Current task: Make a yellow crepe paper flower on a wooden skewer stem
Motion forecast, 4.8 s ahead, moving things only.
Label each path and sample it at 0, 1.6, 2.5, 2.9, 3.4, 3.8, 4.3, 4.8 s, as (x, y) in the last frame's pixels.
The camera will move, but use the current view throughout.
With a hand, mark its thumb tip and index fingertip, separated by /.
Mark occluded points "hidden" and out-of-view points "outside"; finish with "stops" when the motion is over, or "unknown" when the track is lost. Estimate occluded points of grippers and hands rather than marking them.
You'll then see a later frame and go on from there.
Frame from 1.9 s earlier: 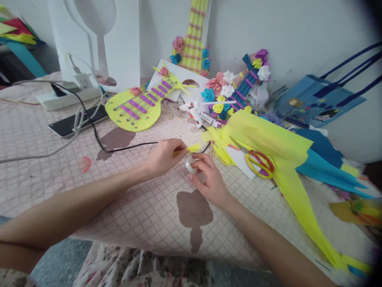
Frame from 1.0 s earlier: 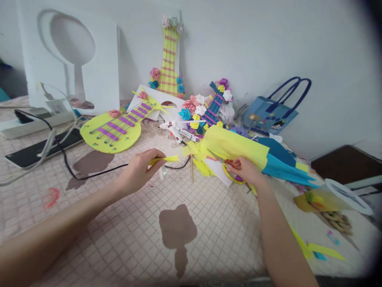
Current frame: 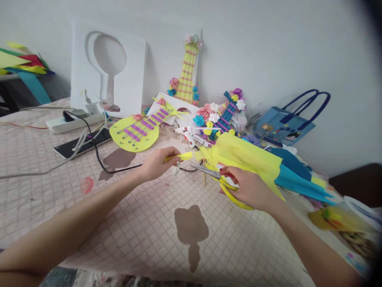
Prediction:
yellow crepe paper flower piece: (184, 156) (182, 164) (182, 165) (182, 164) (177, 164) (184, 162) (186, 166) (186, 167)
red and yellow handled scissors: (226, 182) (212, 176) (212, 177) (212, 177) (225, 178) (217, 183) (214, 180) (211, 180)
left hand: (179, 159)/(180, 161) (178, 167)/(181, 164) (176, 169)/(180, 164) (177, 169)/(180, 164) (177, 171)/(177, 164) (181, 162)/(180, 166) stops
right hand: (220, 188)/(222, 174) (211, 179)/(215, 170) (215, 179)/(215, 170) (213, 181)/(214, 171) (222, 183)/(226, 174) (216, 190)/(216, 180) (212, 188)/(213, 177) (210, 186)/(211, 176)

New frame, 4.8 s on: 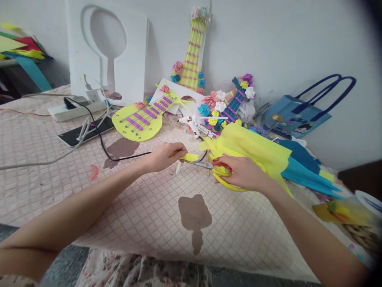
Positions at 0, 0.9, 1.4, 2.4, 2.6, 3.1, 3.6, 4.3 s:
yellow crepe paper flower piece: (190, 157) (184, 154) (186, 147) (187, 151) (188, 153) (189, 150) (194, 158) (195, 171)
red and yellow handled scissors: (217, 171) (227, 172) (215, 184) (226, 184) stops
small whitish tape roll: (178, 167) (178, 167) (178, 167) (195, 161) (197, 161) hidden hidden hidden
left hand: (184, 153)/(185, 158) (187, 159)/(183, 156) (187, 154)/(184, 152) (191, 158)/(186, 156) (193, 159)/(186, 159) (191, 156)/(188, 160) (192, 170)/(195, 165) (200, 171)/(198, 172)
right hand: (215, 176)/(215, 166) (223, 179)/(225, 170) (214, 179)/(213, 176) (188, 169)/(192, 169) (188, 169)/(193, 170) (238, 168)/(241, 169) (211, 161)/(209, 155) (204, 167)/(202, 162)

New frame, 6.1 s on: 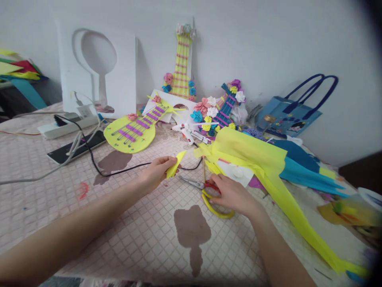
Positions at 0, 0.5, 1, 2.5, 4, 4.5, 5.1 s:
yellow crepe paper flower piece: (176, 164) (169, 156) (173, 159) (180, 171) (182, 175) stops
red and yellow handled scissors: (208, 192) (212, 186) (222, 170) (216, 177) (222, 180) stops
left hand: (179, 160)/(177, 164) (172, 151)/(171, 156) (175, 155)/(173, 159) (183, 167)/(182, 171) unknown
right hand: (212, 200)/(212, 187) (215, 189)/(217, 183) (226, 176)/(232, 172) (214, 174)/(215, 176) (192, 170)/(192, 164) (193, 175)/(193, 173) (185, 187)/(186, 170)

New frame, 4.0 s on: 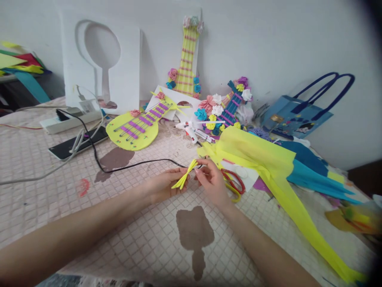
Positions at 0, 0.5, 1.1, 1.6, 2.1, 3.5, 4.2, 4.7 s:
right hand: (196, 170)/(196, 163) (197, 175)/(197, 173) (189, 187)/(190, 169) (190, 187)/(190, 169) (191, 187)/(189, 170) (196, 177)/(194, 179) (191, 181)/(188, 182) (191, 181)/(188, 183)

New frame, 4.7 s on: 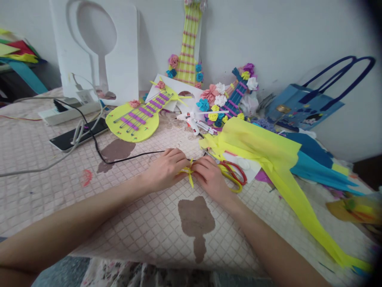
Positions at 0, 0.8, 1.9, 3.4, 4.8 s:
yellow crepe paper flower piece: (190, 171) (187, 179) (186, 175) (186, 173) (144, 157)
white hot glue gun: (189, 120) (189, 120) (189, 120) (189, 120) (157, 131)
left hand: (187, 172)/(188, 169) (186, 174)/(182, 177) (186, 173)/(183, 178) (185, 172)/(182, 175) (140, 156)/(143, 159)
right hand: (192, 172)/(190, 174) (189, 176)/(189, 180) (188, 174)/(191, 181) (190, 175)/(191, 180) (157, 133)/(159, 135)

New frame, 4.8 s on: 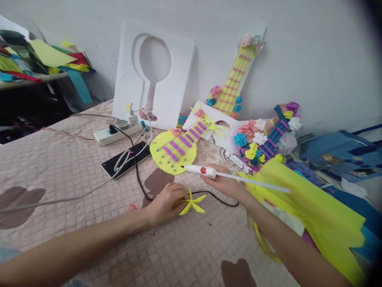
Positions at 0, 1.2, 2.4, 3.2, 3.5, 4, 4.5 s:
white hot glue gun: (203, 171) (192, 168) (191, 167) (191, 166) (194, 168) (201, 168) (190, 167)
right hand: (204, 176)/(205, 177) (193, 172)/(194, 174) (191, 172)/(190, 172) (191, 172)/(189, 170) (194, 174)/(193, 173) (200, 176)/(199, 171) (190, 174)/(188, 169)

